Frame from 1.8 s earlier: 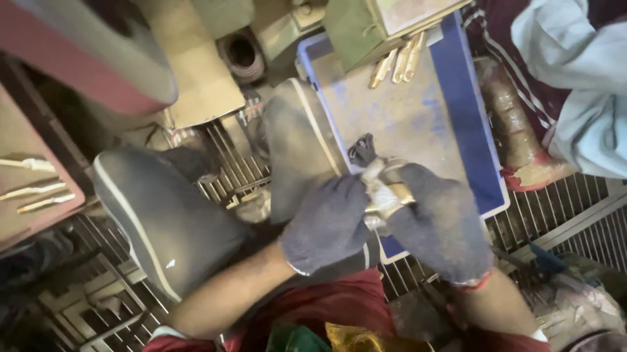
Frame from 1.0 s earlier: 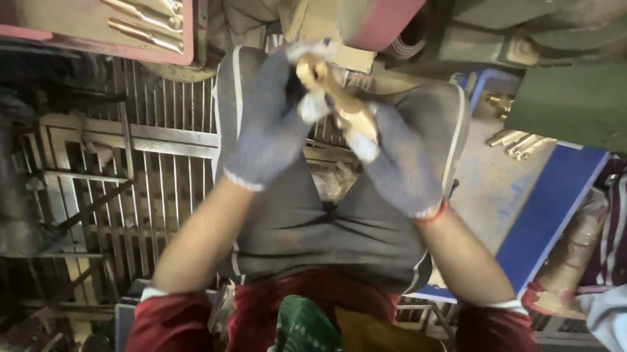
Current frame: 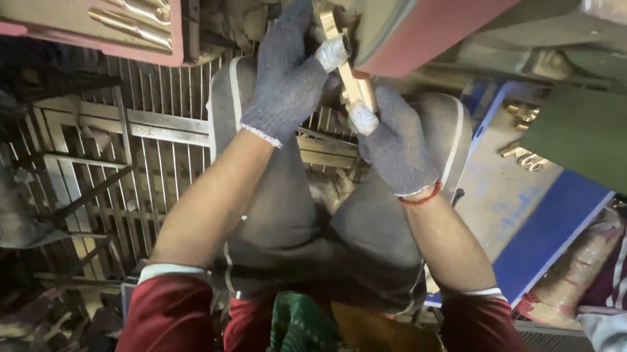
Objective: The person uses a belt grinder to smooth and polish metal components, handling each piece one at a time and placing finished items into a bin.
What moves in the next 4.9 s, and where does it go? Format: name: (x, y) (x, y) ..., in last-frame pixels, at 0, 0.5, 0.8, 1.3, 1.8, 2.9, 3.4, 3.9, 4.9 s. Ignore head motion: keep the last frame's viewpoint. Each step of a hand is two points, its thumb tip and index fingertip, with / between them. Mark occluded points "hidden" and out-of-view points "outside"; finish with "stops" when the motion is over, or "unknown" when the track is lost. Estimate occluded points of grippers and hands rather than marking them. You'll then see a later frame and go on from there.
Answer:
brass handle with round socket: (346, 70) (338, 109) (360, 170) (359, 176) (340, 77) (357, 157) (383, 99) (374, 106) (384, 77)
left hand: (347, 46)/(330, 23) (321, 64)/(326, 66) (327, 146)/(363, 103) (325, 175)/(360, 119) (332, 37)/(325, 31) (327, 144)/(322, 108) (327, 86)/(332, 90) (317, 95)/(327, 92) (319, 77)/(329, 75)
right hand: (355, 110)/(346, 107) (366, 129)/(342, 130) (323, 239)/(357, 190) (342, 228)/(365, 184) (344, 111)/(338, 91) (381, 192)/(384, 159) (405, 108)/(411, 91) (396, 107)/(398, 99) (407, 84)/(413, 73)

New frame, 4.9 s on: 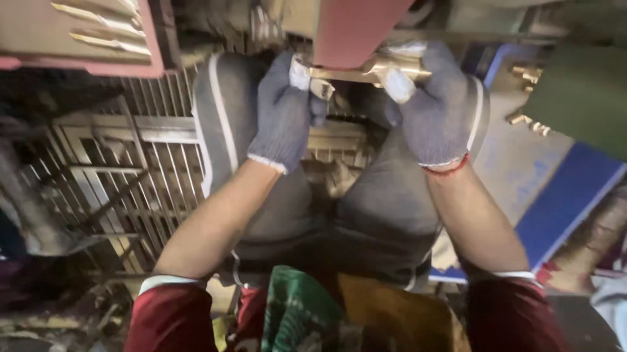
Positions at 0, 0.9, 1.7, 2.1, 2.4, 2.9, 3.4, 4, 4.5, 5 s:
brass handle with round socket: (367, 72) (366, 106) (365, 98) (359, 96) (362, 88) (373, 103) (308, 94) (347, 113) (382, 218) (367, 91)
left hand: (305, 80)/(315, 77) (320, 103)/(324, 94) (313, 103)/(320, 83) (312, 97)/(316, 83) (309, 100)/(317, 84) (300, 99)/(306, 96) (297, 119)/(302, 82) (292, 110)/(306, 110) (310, 191)/(336, 168) (308, 97)/(318, 73)
right hand: (389, 77)/(395, 65) (391, 103)/(388, 92) (383, 111)/(379, 94) (393, 92)/(393, 78) (389, 93)/(388, 86) (381, 97)/(384, 89) (376, 98)/(374, 81) (383, 120)/(381, 107) (399, 235)/(433, 209) (381, 87)/(390, 75)

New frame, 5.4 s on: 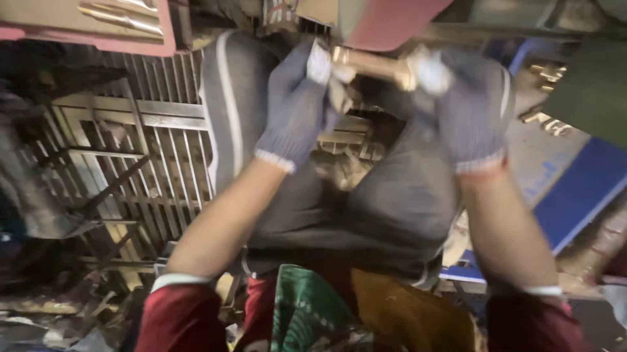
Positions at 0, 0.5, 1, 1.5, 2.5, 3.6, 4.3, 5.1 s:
brass handle with round socket: (380, 66) (367, 198) (368, 184) (362, 112) (372, 120) (345, 93) outside (291, 100)
left hand: (327, 61)/(338, 70) (345, 128)/(363, 105) (334, 145)/(360, 110) (359, 113)/(380, 87) (364, 95)/(374, 99) (344, 53)/(357, 64) (198, 20)/outside (284, 27)/(279, 23)
right hand: (421, 79)/(428, 59) (335, 264)/(391, 215) (353, 229)/(398, 195) (353, 137)/(344, 117) (358, 139)/(355, 120) (341, 76)/(328, 84) (332, 138)/(328, 118) (420, 90)/(414, 101)

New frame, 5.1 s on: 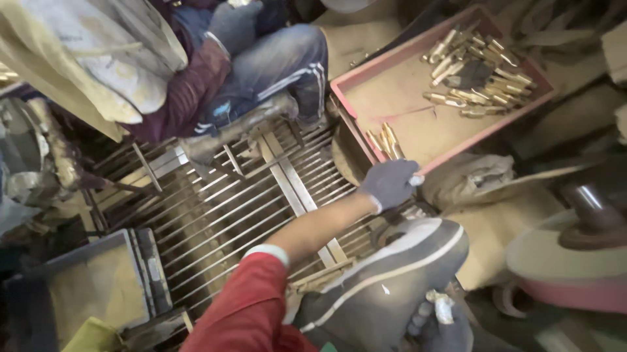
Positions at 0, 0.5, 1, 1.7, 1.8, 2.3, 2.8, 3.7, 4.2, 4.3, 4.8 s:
brass handle with round socket: hidden hidden outside outside outside outside (446, 320) (462, 258) (467, 263) (464, 265) (436, 340)
left hand: (419, 185)/(416, 178) (363, 250)/(376, 236) (404, 252)/(412, 240) (468, 335)/(492, 335) outside outside (452, 320)/(472, 294) (473, 236)/(473, 234) (473, 240)/(475, 235) (471, 239)/(471, 237) (475, 326)/(484, 311)
right hand: (441, 297)/(430, 298) outside outside outside outside outside outside/(439, 324) (448, 283)/(428, 280) (451, 292)/(442, 277) (450, 294)/(433, 282) outside/(386, 337)

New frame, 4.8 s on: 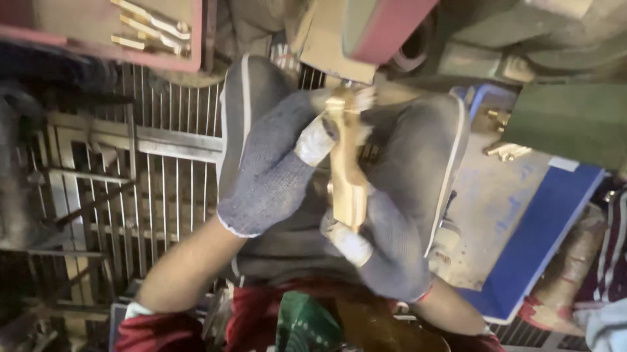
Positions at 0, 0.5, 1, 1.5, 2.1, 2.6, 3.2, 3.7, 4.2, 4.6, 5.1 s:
brass handle with round socket: (347, 161) (372, 179) (352, 59) (343, 71) (348, 79) (365, 171) (384, 142) (385, 87) (387, 89) (384, 92) (377, 91)
left hand: (331, 124)/(344, 98) (350, 161)/(385, 119) (345, 31)/(339, 9) (335, 32)/(330, 34) (337, 42)/(334, 53) (352, 128)/(379, 103) (331, 133)/(338, 106) (330, 81)/(337, 80) (332, 73)/(340, 79) (328, 88)/(341, 79) (330, 81)/(342, 75)
right hand: (336, 224)/(333, 196) (338, 241)/(370, 190) (355, 107)/(345, 98) (351, 106)/(337, 115) (360, 117)/(343, 127) (316, 239)/(368, 186) (406, 155)/(421, 124) (408, 76)/(406, 68) (416, 81)/(413, 70) (408, 82)/(407, 74) (407, 80)/(403, 69)

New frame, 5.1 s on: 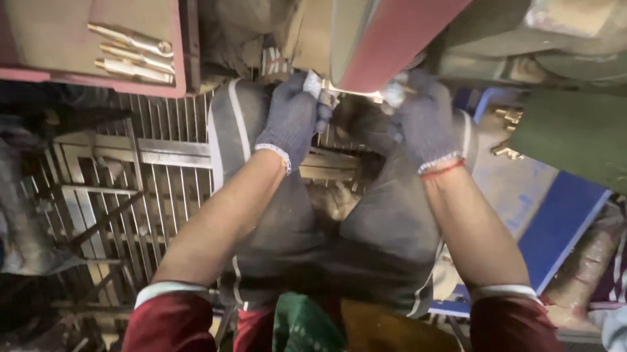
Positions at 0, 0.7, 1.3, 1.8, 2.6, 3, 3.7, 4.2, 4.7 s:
brass handle with round socket: (364, 94) (371, 96) (374, 87) (373, 90) (379, 98) (379, 92) (371, 80) (360, 86) (378, 188)
left hand: (317, 84)/(330, 77) (324, 97)/(335, 77) (327, 90)/(334, 68) (328, 91)/(335, 71) (315, 98)/(329, 72) (315, 88)/(327, 75) (308, 75)/(322, 57) (305, 86)/(317, 58) (310, 153)/(337, 143)
right hand: (394, 82)/(391, 71) (398, 84)/(396, 76) (405, 93)/(405, 77) (402, 87)/(402, 80) (401, 96)/(400, 81) (402, 92)/(403, 80) (398, 75)/(398, 58) (390, 76)/(387, 69) (390, 208)/(420, 179)

